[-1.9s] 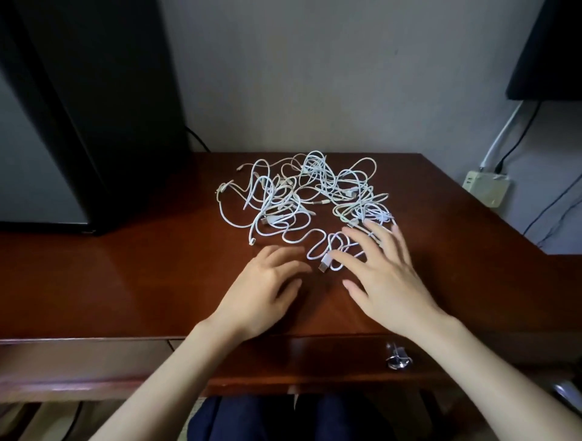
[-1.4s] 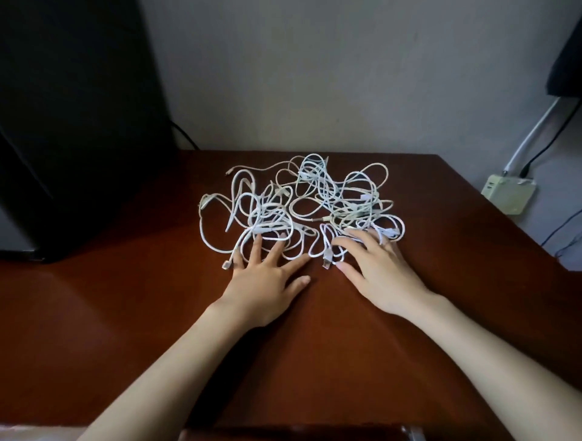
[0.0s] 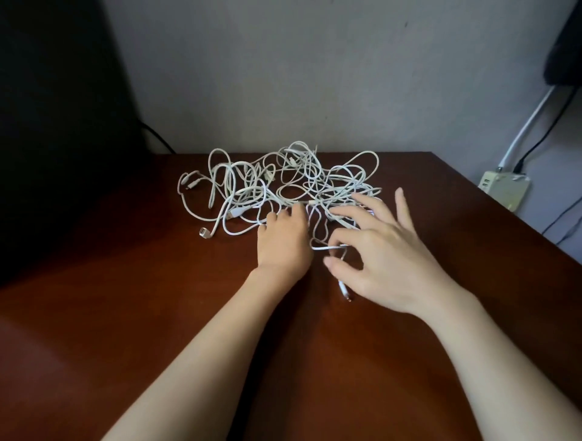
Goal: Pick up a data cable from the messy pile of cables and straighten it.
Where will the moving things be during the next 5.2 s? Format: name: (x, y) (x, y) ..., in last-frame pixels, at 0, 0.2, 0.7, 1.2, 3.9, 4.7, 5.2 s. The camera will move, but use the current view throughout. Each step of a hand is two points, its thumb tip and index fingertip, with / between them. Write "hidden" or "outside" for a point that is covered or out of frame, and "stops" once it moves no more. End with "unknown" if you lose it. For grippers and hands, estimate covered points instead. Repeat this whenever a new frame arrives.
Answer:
white USB data cable: (327, 232) (314, 228) (318, 189) (331, 206) (283, 244) (285, 280) (292, 300)
left hand: (304, 226)/(299, 213) (294, 212)/(297, 210) (286, 202)/(303, 189) (278, 201)/(297, 195) (268, 196)/(303, 240) (310, 250)/(321, 257) (305, 276)/(312, 290)
right hand: (326, 256)/(330, 260) (314, 248)/(332, 266) (325, 215)/(321, 188) (312, 234)/(311, 233) (348, 202)/(330, 194) (324, 229)/(320, 201) (338, 275)/(350, 255)

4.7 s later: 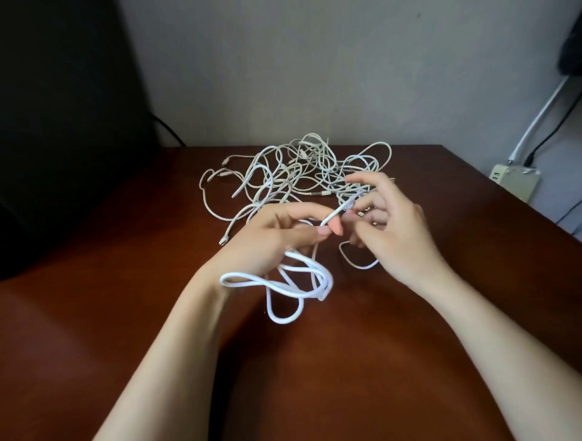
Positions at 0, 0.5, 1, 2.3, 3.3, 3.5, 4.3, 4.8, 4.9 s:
white USB data cable: (300, 268) (306, 289) (311, 246) (353, 251) (312, 213) (306, 217) (329, 214) (324, 219) (325, 221)
left hand: (331, 233)/(344, 238) (324, 261)/(331, 274) (304, 219)/(318, 237) (333, 240)/(357, 230) (256, 177)/(263, 177) (239, 178)/(245, 182) (311, 189)/(317, 198) (306, 186)/(315, 198) (305, 184)/(314, 195)
right hand: (343, 215)/(340, 187) (355, 261)/(367, 241) (375, 221)/(381, 218) (398, 173)/(392, 188) (423, 185)/(421, 190) (427, 203)/(424, 204) (346, 214)/(327, 210) (315, 252)/(315, 248) (314, 253)/(312, 233)

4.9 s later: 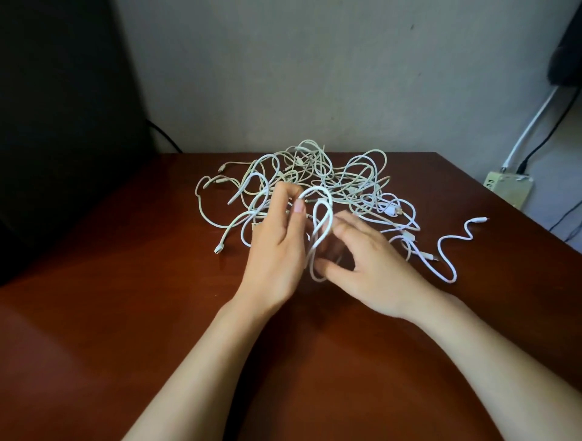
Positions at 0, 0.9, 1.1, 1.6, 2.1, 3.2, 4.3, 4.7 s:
white USB data cable: (320, 229) (279, 196) (304, 207) (326, 235) (325, 251) (325, 223) (314, 219) (332, 228)
left hand: (300, 192)/(308, 204) (194, 190)/(200, 188) (231, 176)/(240, 180) (282, 176)/(292, 187) (321, 191)/(317, 202) (327, 208)/(343, 219) (273, 189)/(285, 205) (320, 225)/(336, 231)
right hand: (309, 261)/(307, 241) (372, 218)/(383, 245) (353, 235)/(356, 243) (337, 259)/(310, 222) (318, 237)/(311, 237) (318, 242)/(324, 238) (340, 216)/(357, 254) (356, 202)/(368, 241)

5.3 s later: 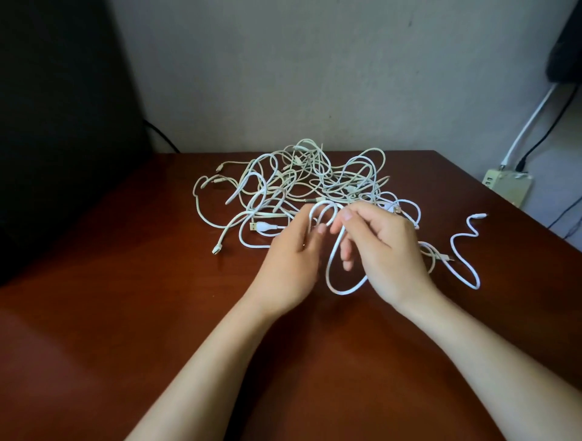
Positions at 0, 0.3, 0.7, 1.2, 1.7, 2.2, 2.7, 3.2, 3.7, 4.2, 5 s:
white USB data cable: (333, 241) (333, 240) (334, 240) (312, 243) (300, 243) (319, 248) (325, 244) (323, 247) (291, 207) (265, 194) (314, 224)
left hand: (325, 219)/(340, 226) (342, 236)/(354, 230) (347, 234)/(363, 231) (290, 194)/(312, 188) (289, 194)/(308, 200) (330, 227)/(344, 239) (328, 229)/(353, 236) (346, 249)/(362, 257) (305, 209)/(315, 213) (275, 188)/(278, 194) (332, 211)/(333, 239)
right hand: (343, 209)/(333, 233) (336, 206)/(335, 231) (337, 206)/(341, 236) (336, 207)/(328, 228) (331, 207)/(339, 240) (323, 225)/(337, 248) (335, 218)/(349, 232) (335, 222)/(346, 232) (327, 245)/(317, 211) (330, 236)/(316, 213) (322, 237)/(310, 237)

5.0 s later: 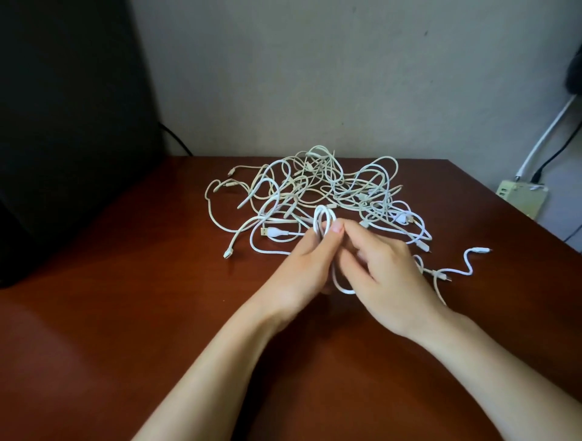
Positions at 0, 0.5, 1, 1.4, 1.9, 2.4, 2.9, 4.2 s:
white USB data cable: (327, 232) (320, 233) (280, 233) (296, 244) (315, 257) (332, 258) (315, 230) (338, 242)
left hand: (346, 219)/(346, 249) (333, 201)/(354, 235) (251, 176)/(285, 198) (286, 187)/(307, 216) (326, 209)/(337, 248) (354, 242)/(349, 259) (327, 224)/(341, 228) (362, 223)/(363, 258)
right hand: (335, 246)/(323, 245) (329, 251)/(325, 251) (339, 231)/(358, 241) (346, 228)/(355, 240) (342, 243)/(364, 251) (354, 228)/(372, 241) (349, 232)/(348, 237) (338, 247)/(353, 267)

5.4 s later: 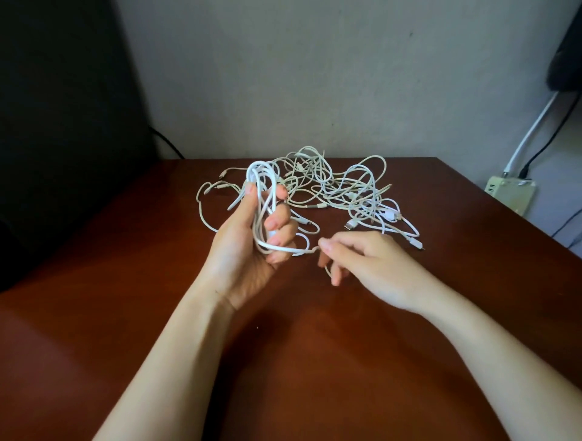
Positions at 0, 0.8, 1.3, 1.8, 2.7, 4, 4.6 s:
white USB data cable: (266, 209) (315, 255) (325, 245) (288, 224) (334, 238) (343, 275) (335, 239)
left hand: (257, 178)/(283, 196) (317, 227)/(329, 266) (325, 225)/(337, 259) (273, 193)/(305, 232) (329, 209)/(344, 265) (341, 247)/(317, 295) (316, 203)/(309, 259)
right hand: (318, 238)/(318, 268) (323, 241)/(338, 249) (333, 223)/(348, 237) (346, 216)/(336, 217) (348, 223)/(338, 224) (332, 227)/(340, 238) (341, 226)/(341, 235)

